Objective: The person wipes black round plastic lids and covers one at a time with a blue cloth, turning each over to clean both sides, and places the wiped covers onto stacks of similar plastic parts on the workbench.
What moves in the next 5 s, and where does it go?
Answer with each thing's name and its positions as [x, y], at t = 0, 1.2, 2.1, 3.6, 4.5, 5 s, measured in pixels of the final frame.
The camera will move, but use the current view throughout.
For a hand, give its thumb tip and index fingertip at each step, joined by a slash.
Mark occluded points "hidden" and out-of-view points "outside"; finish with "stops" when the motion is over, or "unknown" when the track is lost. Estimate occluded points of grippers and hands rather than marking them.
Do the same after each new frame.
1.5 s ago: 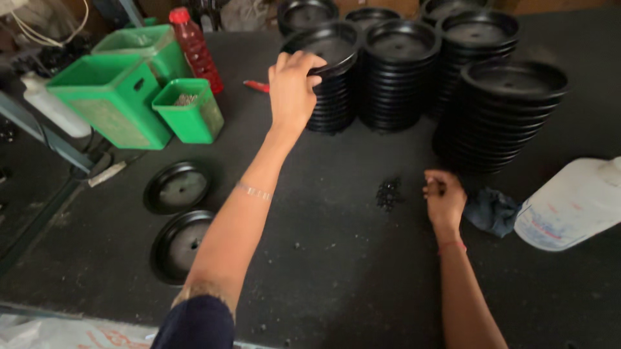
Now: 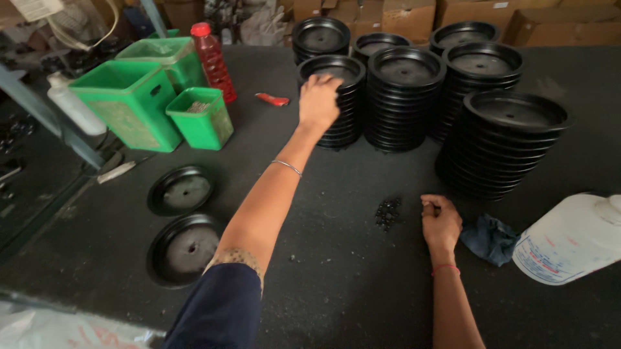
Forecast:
black round plastic lid: [332, 72] hidden hidden hidden [309, 84] [309, 84]
black round plastic lid: [182, 190] [182, 190] [182, 190] [182, 190] [282, 218] [292, 228]
blue cloth: [490, 238] [490, 238] [482, 203] [350, 204] [347, 194] [363, 214]
left hand: [334, 98]/[342, 80] [276, 203]/[259, 179] [298, 202]/[289, 180] [294, 198]/[280, 186] [302, 200]/[307, 181] [312, 208]/[323, 189]
right hand: [429, 202]/[425, 197] [417, 199]/[416, 198] [480, 213]/[481, 200] [359, 208]/[353, 198] [338, 202]/[346, 174] [351, 209]/[361, 193]

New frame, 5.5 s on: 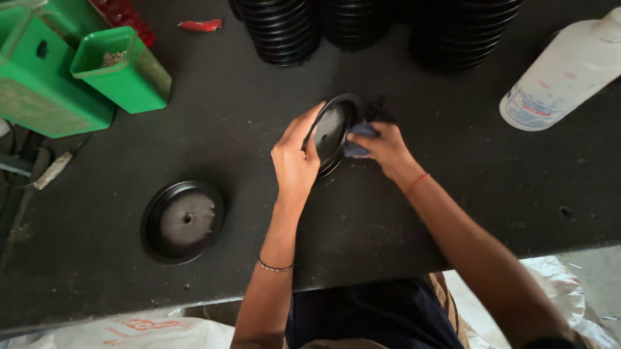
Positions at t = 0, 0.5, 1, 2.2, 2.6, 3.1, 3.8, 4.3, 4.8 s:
black round plastic lid: [331, 134] [325, 136] [315, 144] [316, 143] [309, 150] [306, 155] [307, 161] [315, 142] [301, 131]
blue cloth: [359, 140] [357, 115] [349, 122] [347, 145] [308, 114] [292, 116] [288, 124] [349, 127] [341, 126]
left hand: [311, 130]/[317, 103] [305, 130]/[307, 103] [305, 132]/[302, 104] [303, 132]/[296, 106] [305, 136]/[290, 124] [302, 138]/[289, 128] [301, 140]/[290, 122] [306, 134]/[293, 128] [290, 128]/[275, 124]
right hand: [347, 131]/[352, 125] [346, 113]/[354, 96] [339, 123]/[344, 107] [336, 137]/[348, 122] [322, 131]/[318, 113] [314, 131]/[305, 115] [308, 143]/[293, 122] [337, 130]/[347, 116] [329, 122]/[339, 116]

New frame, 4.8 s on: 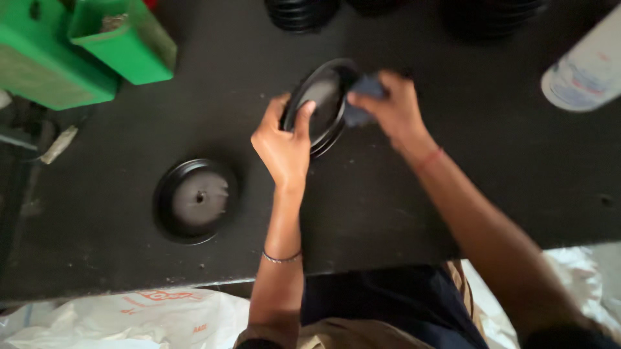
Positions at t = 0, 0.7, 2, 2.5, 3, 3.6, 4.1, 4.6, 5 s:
black round plastic lid: [321, 107] [262, 90] [273, 94] [340, 130] [314, 135] stops
blue cloth: [364, 101] [422, 112] [534, 52] [527, 62] stops
left hand: [309, 103]/[293, 99] [237, 95]/[225, 91] [236, 106]/[244, 109] [301, 108]/[323, 100] [291, 104]/[286, 93] [293, 104]/[287, 93] [293, 103]/[285, 92] stops
right hand: [350, 97]/[361, 90] [420, 124]/[417, 106] [475, 84]/[484, 60] [427, 99]/[426, 87] [432, 95]/[433, 90] [322, 125]/[321, 120] [325, 130]/[323, 124] [327, 133]/[323, 128] [328, 133]/[321, 121]

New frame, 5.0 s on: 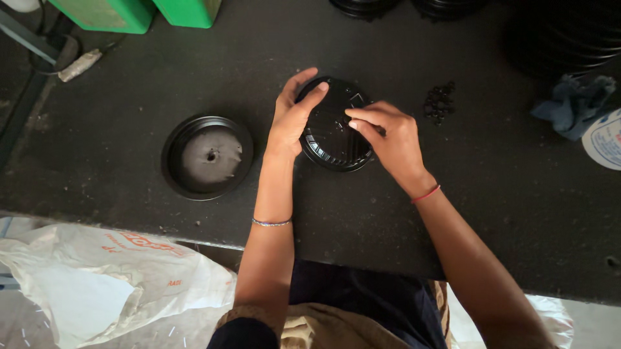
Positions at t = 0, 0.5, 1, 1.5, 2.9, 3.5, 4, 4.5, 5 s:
black round plastic lid: [337, 124] [338, 124] [342, 122] [347, 122] outside outside outside hidden hidden
left hand: [324, 87]/[317, 70] [326, 87]/[318, 69] [333, 90]/[320, 62] [347, 94]/[331, 57] outside outside outside [335, 140]/[335, 116] [222, 173]/[182, 165]
right hand: [353, 123]/[349, 110] [351, 125]/[349, 112] [368, 115]/[380, 77] [353, 132]/[377, 73] [343, 114]/[340, 106] [343, 113]/[340, 108] [345, 110]/[344, 105] [367, 109]/[362, 104] [379, 102]/[375, 100]

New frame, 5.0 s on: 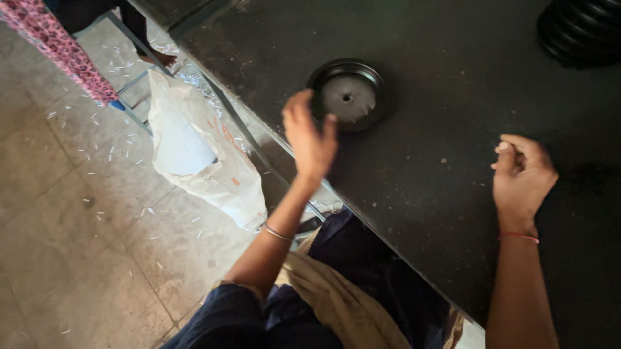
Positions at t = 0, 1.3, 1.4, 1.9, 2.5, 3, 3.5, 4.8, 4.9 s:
black round plastic lid: [346, 95] [346, 95] [346, 95] [346, 95] [346, 95] [477, 118] [520, 96] [524, 98] [529, 96]
blue cloth: hidden outside outside [567, 114] [519, 134] [584, 147] [548, 122] [553, 93] [532, 128]
left hand: [331, 118]/[311, 92] [451, 77]/[461, 54] [473, 81]/[480, 59] [535, 118]/[540, 90] [524, 122]/[521, 115] [444, 105]/[437, 93] [485, 82]/[510, 63] [491, 89]/[523, 68] [492, 90]/[526, 67]
right hand: [506, 146]/[503, 141] outside outside [587, 137]/[569, 124] [539, 137]/[542, 107] [585, 153]/[597, 139] [518, 132]/[559, 112] [526, 109]/[555, 94] [514, 121]/[544, 116]

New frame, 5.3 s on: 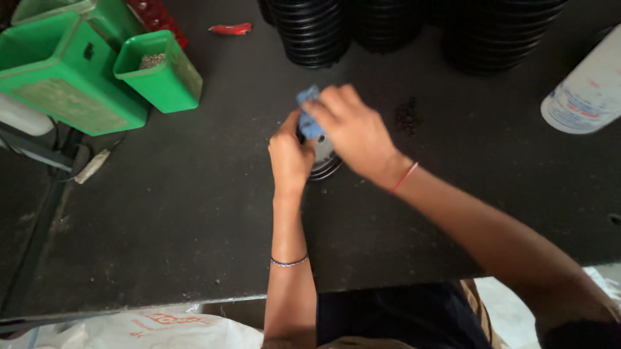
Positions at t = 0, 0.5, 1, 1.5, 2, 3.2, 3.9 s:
black round plastic lid: [323, 145] [330, 135] [329, 135] [327, 152] [333, 139] [315, 109] [279, 108]
blue cloth: [310, 112] [363, 128] [362, 118] [300, 123] [369, 128] [356, 131] [341, 141]
left hand: [315, 132]/[304, 104] [318, 126]/[305, 106] [318, 126]/[306, 106] [311, 134]/[305, 116] [323, 127]/[311, 114] [296, 108]/[281, 101] [252, 118]/[247, 111]
right hand: [334, 118]/[316, 99] [350, 123]/[356, 101] [349, 120]/[354, 100] [323, 131]/[303, 110] [355, 127]/[363, 106] [346, 125]/[354, 118] [338, 137]/[338, 131]

